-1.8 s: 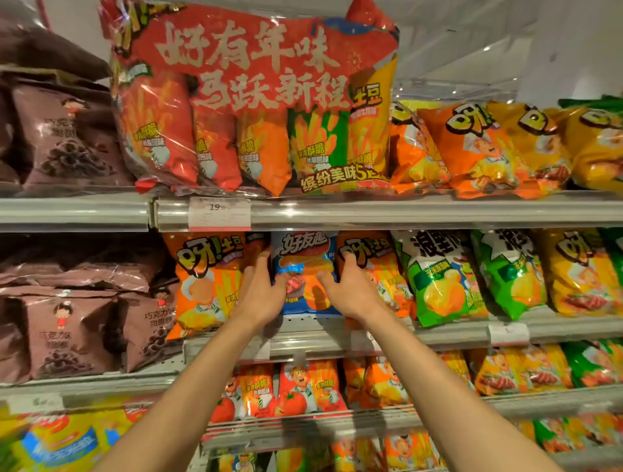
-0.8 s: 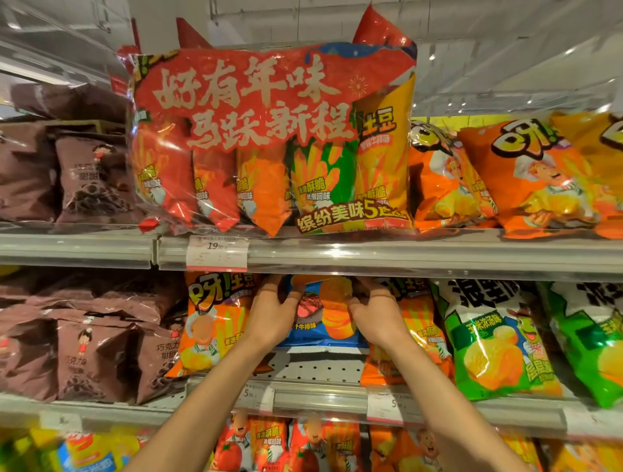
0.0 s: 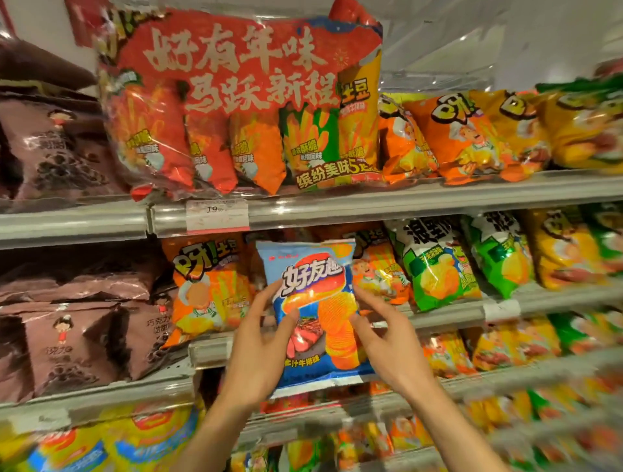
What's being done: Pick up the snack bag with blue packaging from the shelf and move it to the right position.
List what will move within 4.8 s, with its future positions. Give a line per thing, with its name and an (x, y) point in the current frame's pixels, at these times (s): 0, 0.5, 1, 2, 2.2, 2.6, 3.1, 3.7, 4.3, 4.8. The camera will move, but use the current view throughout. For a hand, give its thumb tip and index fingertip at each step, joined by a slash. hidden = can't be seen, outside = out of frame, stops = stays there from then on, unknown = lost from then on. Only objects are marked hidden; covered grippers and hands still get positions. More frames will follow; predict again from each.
blue steak-flavor chip bag: (316, 313) (444, 351) outside outside outside outside outside outside outside outside
left hand: (295, 311)/(287, 281) (438, 347)/(426, 312) outside outside outside outside outside outside outside outside
right hand: (354, 315)/(350, 285) (504, 361)/(494, 327) outside outside outside outside outside outside outside outside

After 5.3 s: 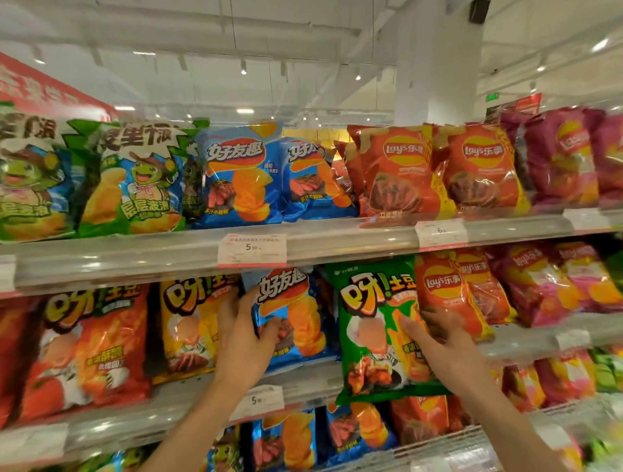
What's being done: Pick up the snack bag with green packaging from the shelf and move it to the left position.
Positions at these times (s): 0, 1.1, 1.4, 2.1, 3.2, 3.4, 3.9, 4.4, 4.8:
blue steak-flavor chip bag: (289, 316) (288, 303) stops
green potato stick bag with chef: (382, 329) (204, 398) outside outside outside outside outside outside outside
left hand: (271, 320)/(263, 289) (150, 404)/(135, 343) outside unknown
right hand: (405, 315)/(417, 308) (221, 383)/(245, 363) outside outside outside outside outside outside outside

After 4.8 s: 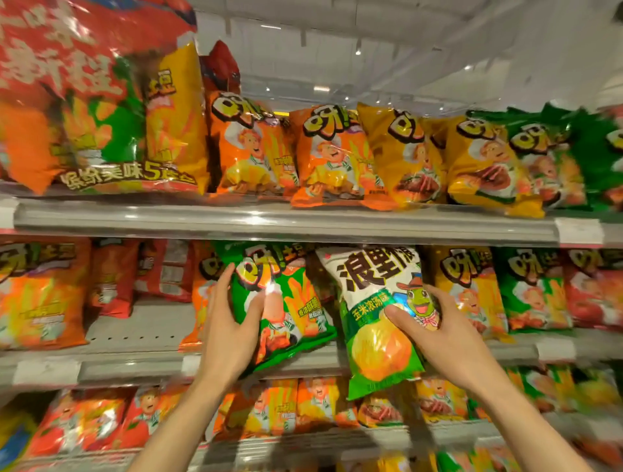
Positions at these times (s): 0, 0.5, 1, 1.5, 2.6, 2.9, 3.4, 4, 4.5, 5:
green potato stick bag with chef: (280, 304) (316, 291) (303, 280) stops
green and white corn chip bag: (382, 316) (417, 318) (364, 335) (472, 359) outside outside outside outside outside outside
left hand: (262, 292)/(234, 261) (308, 281)/(280, 257) (348, 334)/(323, 285) (458, 362)/(420, 300) outside outside outside outside outside outside
right hand: (390, 309)/(417, 283) (430, 312)/(454, 283) (378, 330)/(398, 301) (494, 357)/(500, 320) outside outside outside outside outside outside

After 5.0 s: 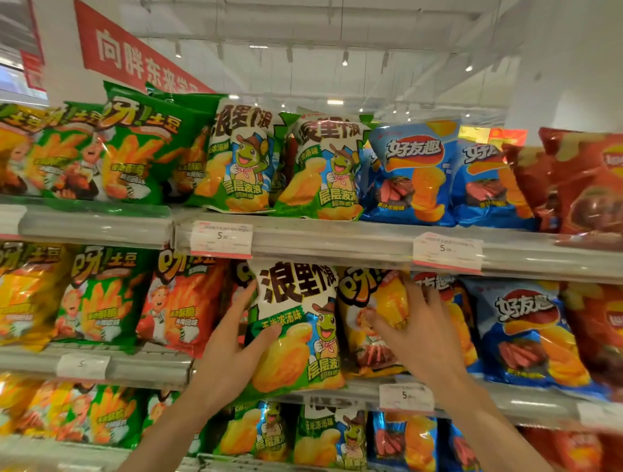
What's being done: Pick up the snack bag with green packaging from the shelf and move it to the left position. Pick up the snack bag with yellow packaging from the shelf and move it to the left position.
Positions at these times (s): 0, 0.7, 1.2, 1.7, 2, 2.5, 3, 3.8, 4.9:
green and white corn chip bag: (295, 326) (359, 311) (354, 307) stops
yellow potato stick bag with chef: (378, 321) (484, 350) (451, 367) (287, 375) (39, 394) outside outside outside outside
left hand: (279, 324)/(259, 277) (348, 310)/(324, 278) (432, 367)/(405, 312) (264, 383)/(242, 318) outside outside outside outside outside
right hand: (369, 312)/(403, 274) (494, 350)/(521, 313) (469, 369)/(484, 327) (295, 374)/(333, 324) outside/(111, 331) outside outside outside outside

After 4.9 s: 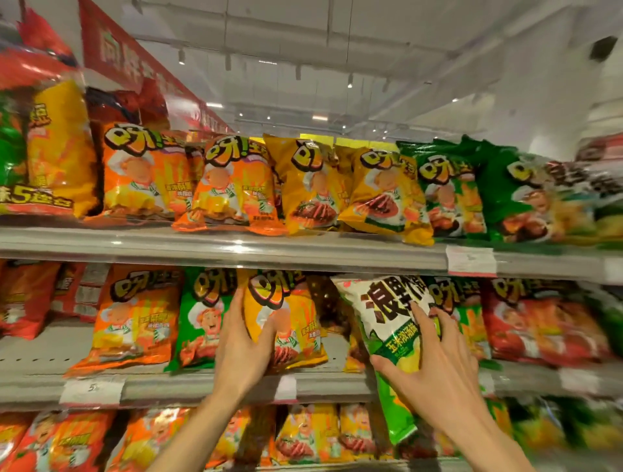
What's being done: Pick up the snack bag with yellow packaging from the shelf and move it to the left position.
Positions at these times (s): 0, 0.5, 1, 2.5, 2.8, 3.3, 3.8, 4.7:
green and white corn chip bag: (397, 346) (412, 349) (327, 348) outside outside (619, 345) outside outside
red tomato potato stick bag: (574, 326) (574, 326) (574, 326) (574, 326) (574, 326) (585, 319) outside outside
left hand: (275, 314)/(242, 285) (289, 320)/(254, 295) (289, 323)/(302, 309) outside outside/(602, 330) (611, 347)/(591, 324) outside outside/(610, 311)
right hand: (372, 353)/(417, 299) (391, 353)/(431, 300) (319, 342)/(346, 297) outside outside (589, 321)/(579, 320) outside outside

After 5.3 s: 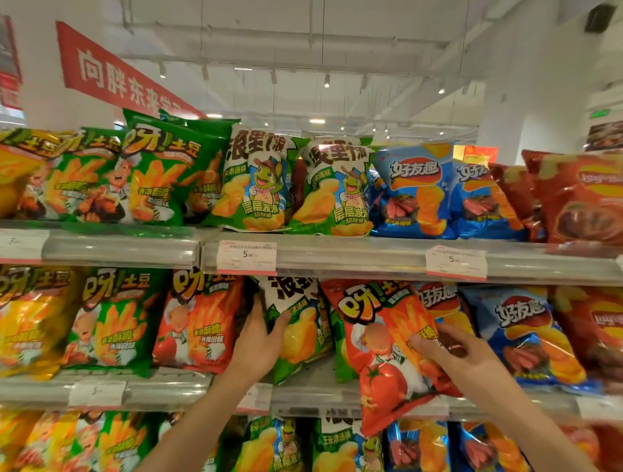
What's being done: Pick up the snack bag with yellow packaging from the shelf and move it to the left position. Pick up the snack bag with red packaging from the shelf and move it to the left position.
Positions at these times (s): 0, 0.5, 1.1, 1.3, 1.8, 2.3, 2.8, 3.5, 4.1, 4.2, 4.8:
green and white corn chip bag: (297, 326) (277, 319) (277, 319) (277, 319) hidden hidden hidden hidden hidden hidden hidden
red tomato potato stick bag: (389, 348) (362, 357) (22, 422) outside outside outside outside outside outside outside outside
left hand: (287, 311)/(263, 287) (325, 357)/(307, 312) (96, 404)/(92, 340) outside outside outside outside outside outside outside outside
right hand: (414, 337)/(423, 325) (382, 354)/(382, 340) (167, 402)/(193, 379) outside/(5, 411) outside outside outside outside outside outside outside

